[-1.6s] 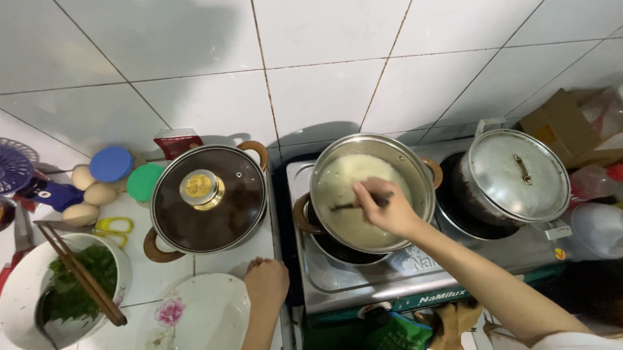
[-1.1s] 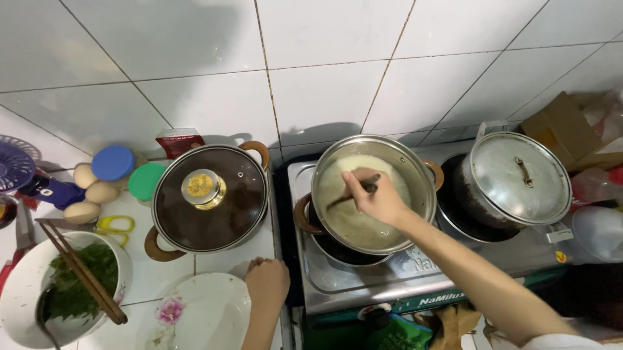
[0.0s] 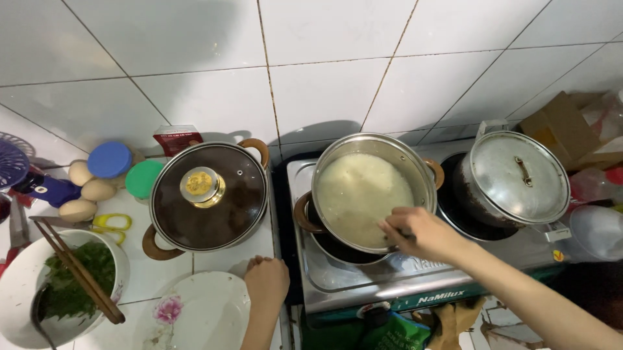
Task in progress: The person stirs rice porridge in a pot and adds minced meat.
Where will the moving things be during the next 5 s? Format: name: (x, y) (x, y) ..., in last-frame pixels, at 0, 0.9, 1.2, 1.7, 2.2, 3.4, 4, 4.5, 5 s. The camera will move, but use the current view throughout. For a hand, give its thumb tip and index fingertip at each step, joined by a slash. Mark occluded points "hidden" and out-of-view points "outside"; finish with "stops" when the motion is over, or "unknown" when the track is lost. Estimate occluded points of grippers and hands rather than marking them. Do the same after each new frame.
pair of dark chopsticks: (399, 236) (376, 204) (378, 191) (373, 174) (402, 197) (417, 202) (363, 200) (383, 182) (402, 211)
right hand: (377, 228)/(387, 235) (360, 200)/(370, 209) (373, 184)/(375, 195) (363, 169)/(369, 182) (390, 184)/(397, 198) (405, 198)/(411, 199) (358, 192)/(367, 201) (383, 168)/(388, 178) (392, 201)/(394, 203)

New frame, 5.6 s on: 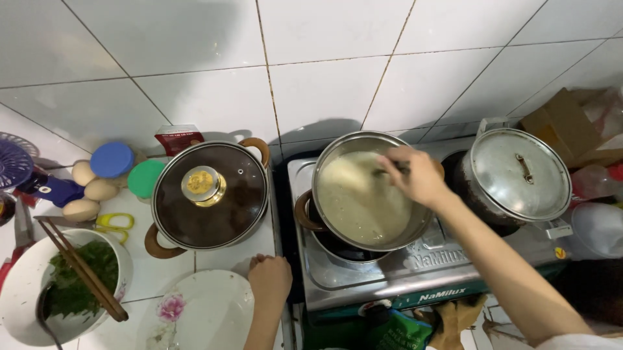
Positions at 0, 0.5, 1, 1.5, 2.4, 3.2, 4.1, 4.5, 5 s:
pair of dark chopsticks: (391, 169) (398, 170) (412, 200) (390, 217) (377, 205) (355, 182) (372, 197) (359, 177) (405, 211)
right hand: (380, 164)/(383, 163) (384, 163)/(390, 169) (396, 190)/(397, 195) (367, 209)/(386, 220) (356, 201)/(377, 209) (344, 173)/(355, 188) (357, 194)/(368, 203) (345, 168)/(353, 175) (388, 197)/(395, 209)

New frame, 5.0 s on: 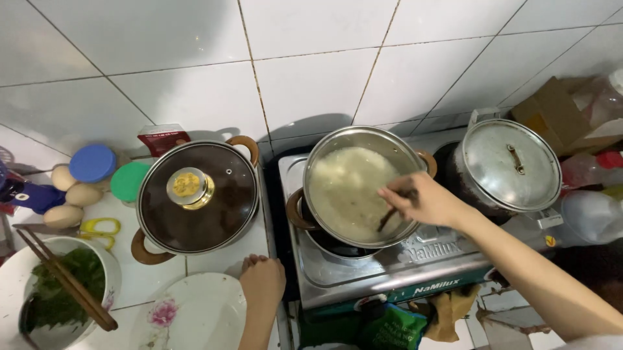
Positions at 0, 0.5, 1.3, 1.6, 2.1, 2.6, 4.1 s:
pair of dark chopsticks: (395, 206) (384, 190) (407, 212) (368, 158) (397, 179) (427, 200) (386, 165)
right hand: (378, 193)/(385, 205) (370, 184)/(372, 190) (390, 207)/(394, 207) (355, 154)/(362, 160) (380, 174)/(384, 181) (409, 189)/(411, 196) (369, 163)/(377, 172)

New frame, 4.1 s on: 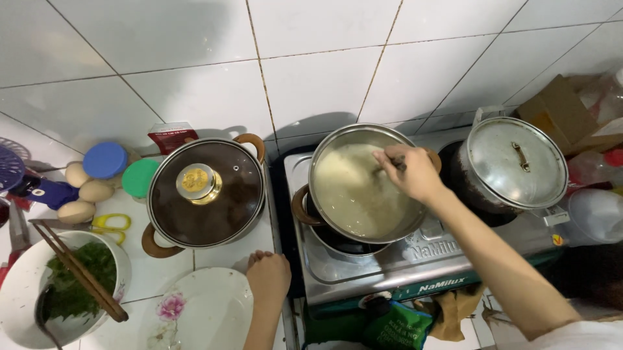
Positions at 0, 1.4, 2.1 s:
pair of dark chopsticks: (390, 164) (357, 192) (348, 201)
right hand: (373, 162)/(381, 171) (352, 185)/(357, 196) (338, 191)/(341, 197)

